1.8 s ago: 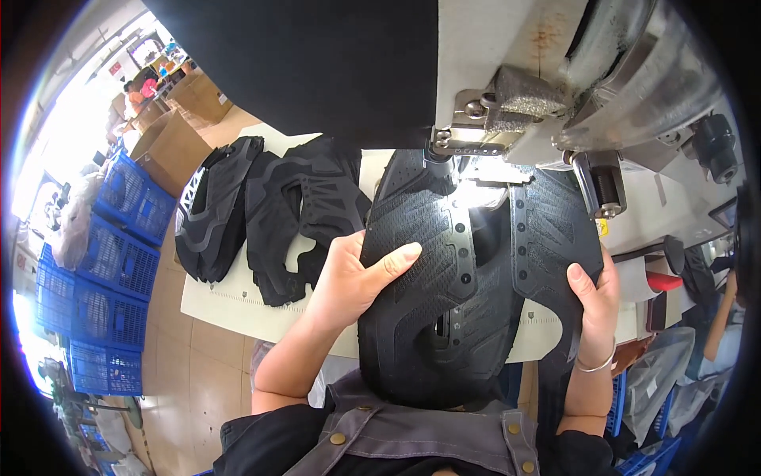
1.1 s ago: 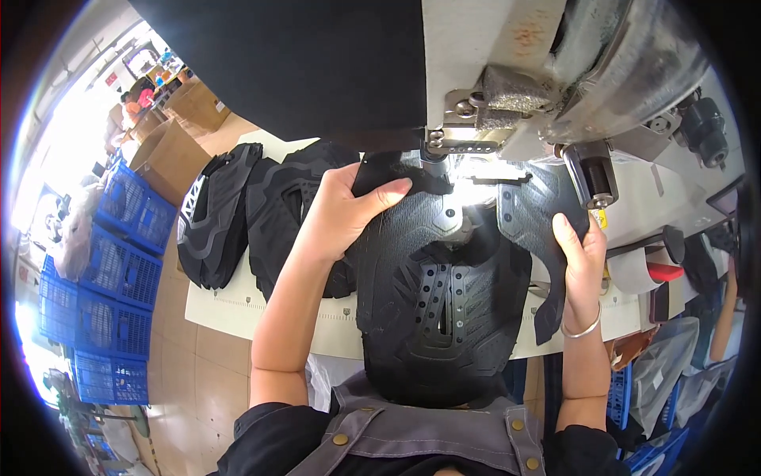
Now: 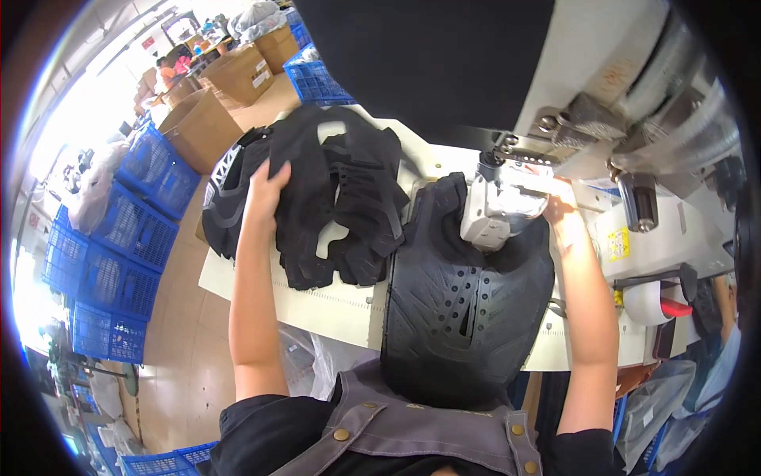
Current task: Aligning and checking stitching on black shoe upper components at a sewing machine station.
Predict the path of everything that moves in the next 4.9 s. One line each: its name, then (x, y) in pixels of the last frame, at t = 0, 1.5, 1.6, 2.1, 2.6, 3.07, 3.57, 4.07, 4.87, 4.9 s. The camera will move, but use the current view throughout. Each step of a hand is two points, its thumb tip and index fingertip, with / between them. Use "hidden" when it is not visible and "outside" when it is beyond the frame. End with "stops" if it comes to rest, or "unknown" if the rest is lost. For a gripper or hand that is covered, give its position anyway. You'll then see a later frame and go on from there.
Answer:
black shoe upper: (312, 178) (338, 183) stops
black shoe upper: (447, 307) (447, 307) (447, 307) (447, 307) (450, 304) (452, 274) (463, 247) (466, 238) (470, 223) (471, 221)
left hand: (298, 163)/(297, 156) (411, 238)/(398, 233) (413, 238)/(404, 227) (407, 230)/(405, 224) (446, 354)/(470, 337) (451, 304)/(479, 282) (460, 273)/(478, 242) (463, 265)/(484, 243) (457, 232)/(462, 221) (457, 230)/(462, 219)
right hand: (544, 176)/(539, 167) (546, 268)/(547, 254) (549, 265)/(549, 250) (550, 263)/(550, 246) (529, 358)/(520, 376) (562, 308)/(537, 279) (565, 287)/(544, 252) (567, 277)/(556, 245) (568, 249)/(567, 231) (567, 249)/(566, 229)

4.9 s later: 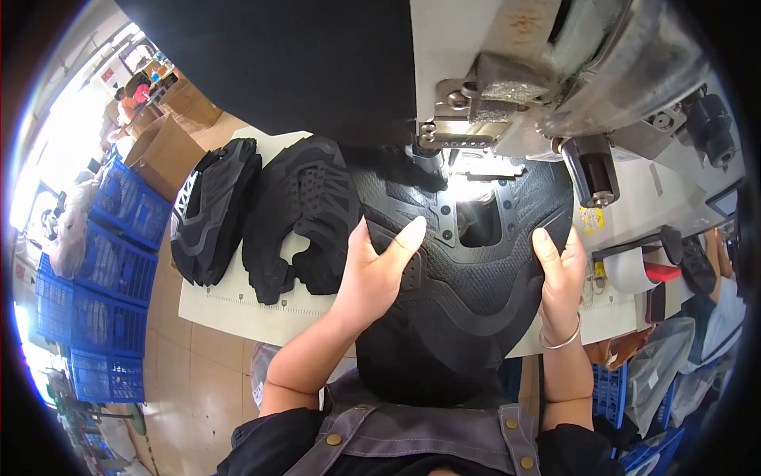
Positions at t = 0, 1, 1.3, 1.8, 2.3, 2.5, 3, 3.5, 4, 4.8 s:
black shoe upper: (428, 218) (455, 205) (457, 210) (436, 227) (459, 228) (459, 221) (458, 217) (459, 229) (448, 233) (433, 233)
left hand: (417, 228)/(421, 215) (391, 148)/(405, 149) (372, 253)/(415, 259) (434, 248)/(434, 223) (434, 244)/(435, 226) (423, 224)/(423, 206) (417, 209)/(421, 193) (404, 195)/(418, 196) (440, 260)/(421, 298) (418, 268)/(424, 260)
right hand: (540, 233)/(537, 212) (534, 207)/(531, 193) (528, 231)/(525, 215) (514, 319)/(502, 317) (545, 201)/(537, 184) (544, 197)/(537, 180) (541, 199)/(537, 183) (534, 230)/(535, 211) (552, 190)/(560, 167) (562, 249)/(553, 230)

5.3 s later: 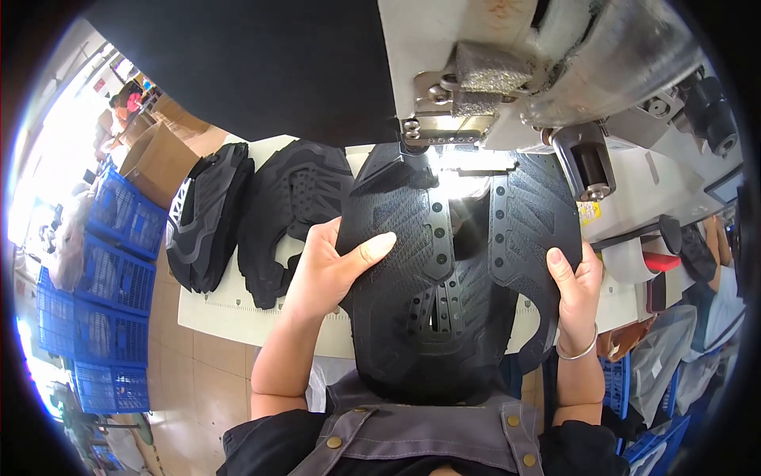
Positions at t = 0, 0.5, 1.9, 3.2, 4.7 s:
black shoe upper: (416, 220) (403, 189) (286, 203) (273, 203) (273, 203)
black shoe upper: (420, 321) (420, 321) (420, 321) (415, 266) (424, 234)
left hand: (390, 238)/(396, 224) (385, 190)/(386, 176) (261, 220)/(240, 202) (396, 259)/(414, 238) (407, 223)/(412, 212)
right hand: (554, 248)/(547, 229) (550, 204)/(542, 189) (513, 256)/(524, 236) (554, 178)/(528, 173) (548, 235)/(539, 206)

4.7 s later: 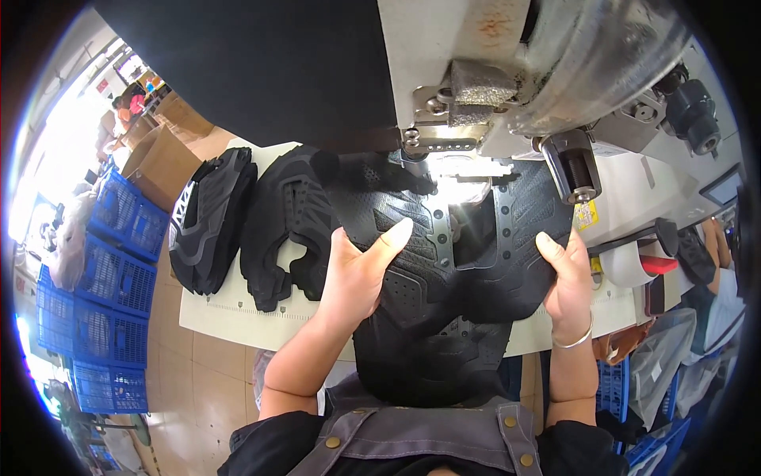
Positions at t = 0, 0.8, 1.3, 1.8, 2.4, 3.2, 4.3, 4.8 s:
black shoe upper: (422, 238) (420, 222) (424, 206) (443, 204) (448, 211) (446, 234) (449, 219) (447, 220)
left hand: (406, 227)/(410, 217) (408, 230)/(406, 211) (403, 191)/(406, 172) (400, 158)/(402, 146) (398, 271)/(423, 269) (424, 227)/(431, 214) (423, 197)/(422, 185) (422, 195)/(421, 181)
right hand: (543, 239)/(535, 211) (531, 221)/(529, 191) (527, 184)/(522, 161) (526, 172)/(518, 155) (529, 198)/(524, 173) (545, 225)/(543, 205) (523, 183)/(515, 177) (525, 187)/(518, 180)

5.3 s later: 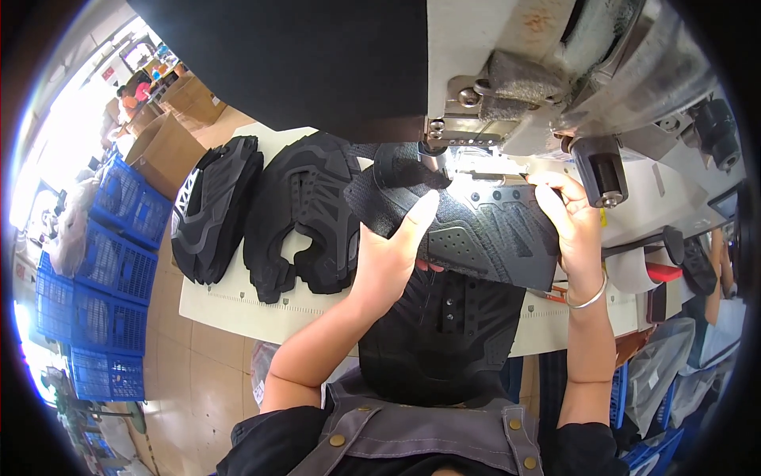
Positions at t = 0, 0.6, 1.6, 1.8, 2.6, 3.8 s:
black shoe upper: (458, 220) (465, 233) (431, 240) (426, 228) (421, 191) (277, 213)
left hand: (428, 197)/(430, 184) (442, 226)/(451, 234) (416, 258)/(425, 250) (408, 252)/(415, 245) (404, 187)/(404, 175) (263, 213)/(255, 200)
right hand: (540, 192)/(533, 182) (534, 229)/(530, 214) (567, 256)/(554, 238) (559, 264)/(552, 248) (552, 209)/(543, 195) (501, 186)/(497, 174)

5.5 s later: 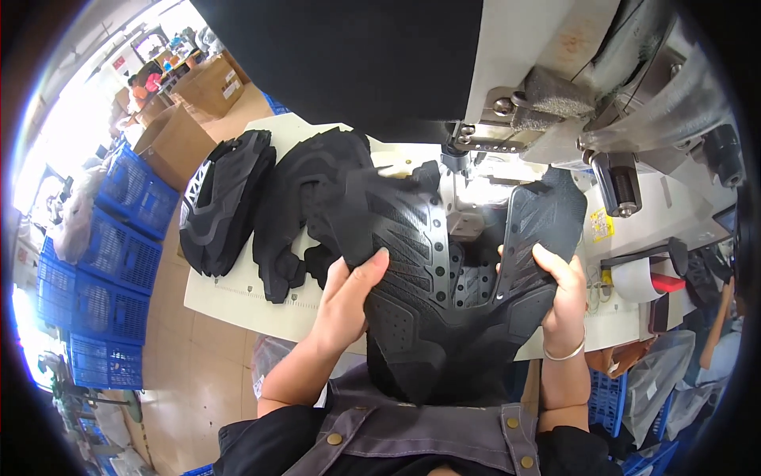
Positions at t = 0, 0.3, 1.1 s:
black shoe upper: (416, 268) (427, 243) (490, 247)
left hand: (382, 254)/(408, 247) (391, 226)/(409, 219) (449, 235)/(456, 220)
right hand: (540, 249)/(523, 234) (554, 222)/(536, 209) unknown

